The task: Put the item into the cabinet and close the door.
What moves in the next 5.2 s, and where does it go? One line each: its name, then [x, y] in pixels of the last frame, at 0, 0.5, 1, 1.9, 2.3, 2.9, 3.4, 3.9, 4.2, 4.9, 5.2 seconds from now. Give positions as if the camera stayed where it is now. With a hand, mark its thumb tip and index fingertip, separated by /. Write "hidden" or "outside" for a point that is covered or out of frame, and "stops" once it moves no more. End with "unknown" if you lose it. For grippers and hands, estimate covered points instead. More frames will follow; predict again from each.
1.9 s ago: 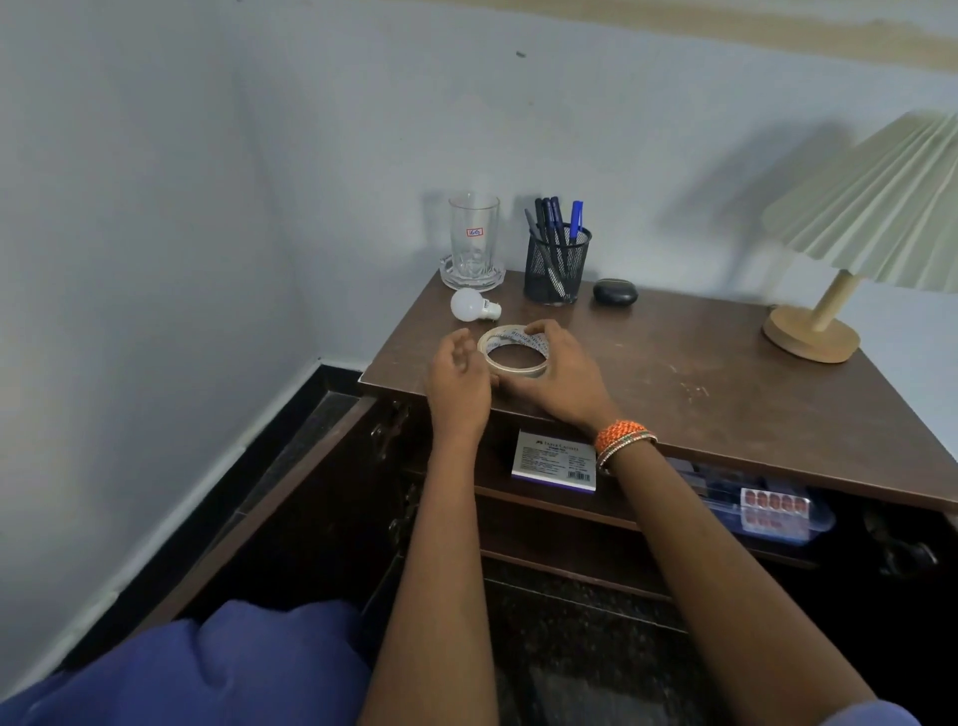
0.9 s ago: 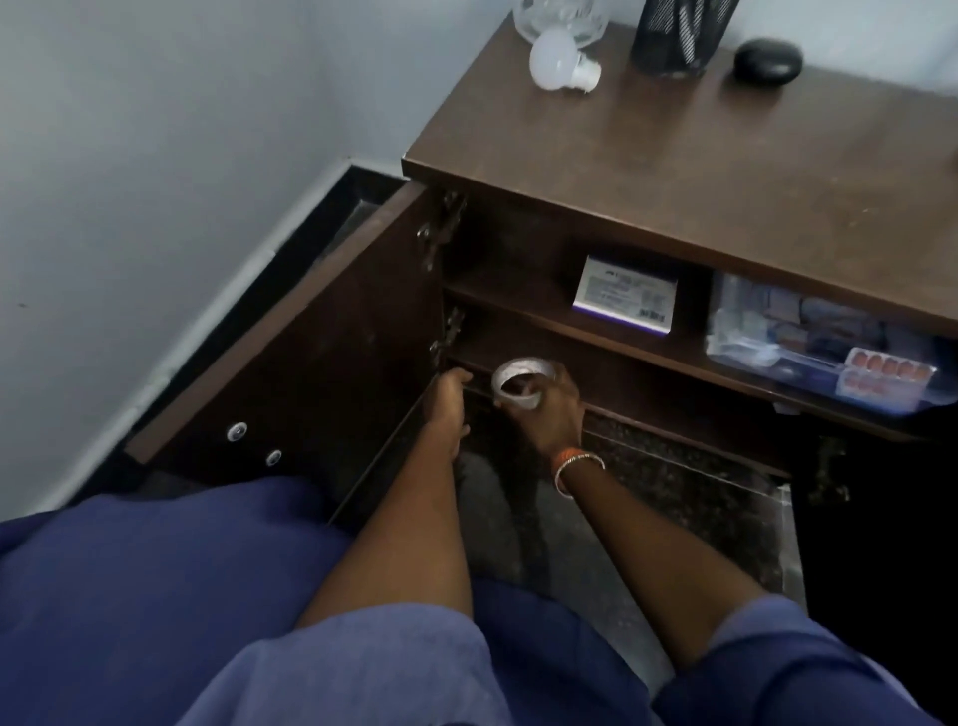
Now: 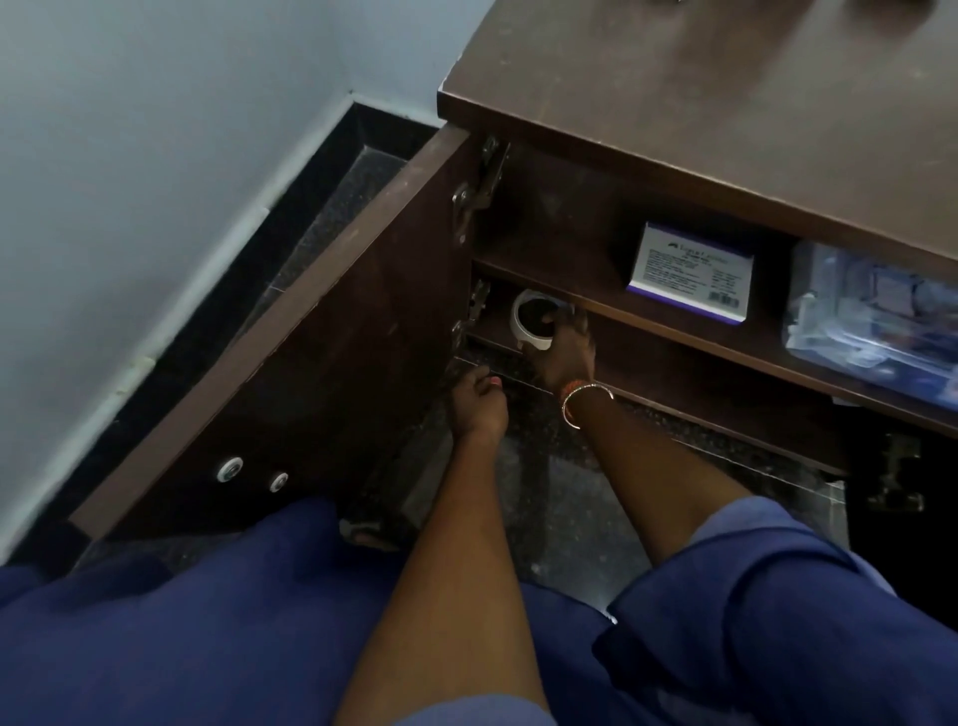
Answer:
white light bulb: outside outside outside [680, 10] [613, 305] [568, 217] [563, 219] [564, 218] [572, 226] stops
brown wooden cabinet door: [910, 561] [910, 561] [910, 561] [910, 561] [910, 561] [910, 561] [910, 561] [910, 561] [910, 561] outside outside
left hand: [494, 383]/[489, 368] [534, 309]/[542, 315] [622, 147]/[593, 74] [553, 260]/[571, 152] [540, 365]/[518, 298] [559, 304]/[522, 238] [552, 321]/[522, 259] [551, 322]/[521, 261] [592, 292]/[598, 253] outside outside
right hand: [521, 344]/[546, 317] [593, 336]/[573, 332] outside [694, 67]/outside [623, 345]/[645, 289] [574, 233]/[588, 203] [560, 239]/[590, 209] [561, 240]/[592, 208] [597, 247]/[629, 203] outside outside

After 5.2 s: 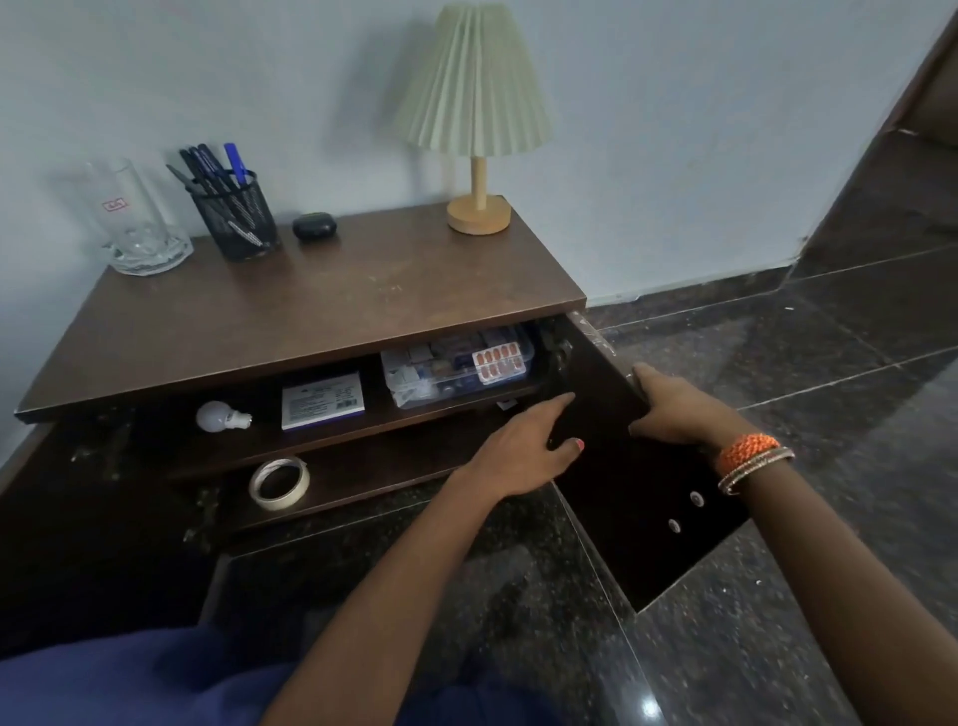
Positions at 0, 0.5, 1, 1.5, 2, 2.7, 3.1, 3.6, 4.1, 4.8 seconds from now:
brown wooden cabinet door: [636, 472] [584, 478] [496, 444] [468, 421] [467, 405] [440, 415] stops
brown wooden cabinet door: [82, 539] [82, 539] [82, 539] [82, 539] [82, 539] [82, 539] outside outside [7, 694] [178, 550]
left hand: [581, 442]/[572, 388] [570, 443]/[570, 401] [457, 423]/[468, 447] [356, 404]/[375, 405] [316, 410]/[337, 400] [94, 369]/[130, 363] outside outside [11, 725]/[47, 710] [273, 511]/[280, 555]
right hand: [633, 430]/[627, 393] [562, 427]/[584, 406] [438, 419]/[479, 443] [392, 435]/[400, 450] [383, 406]/[390, 413] [197, 465]/[195, 468] outside outside outside [355, 411]/[360, 397]

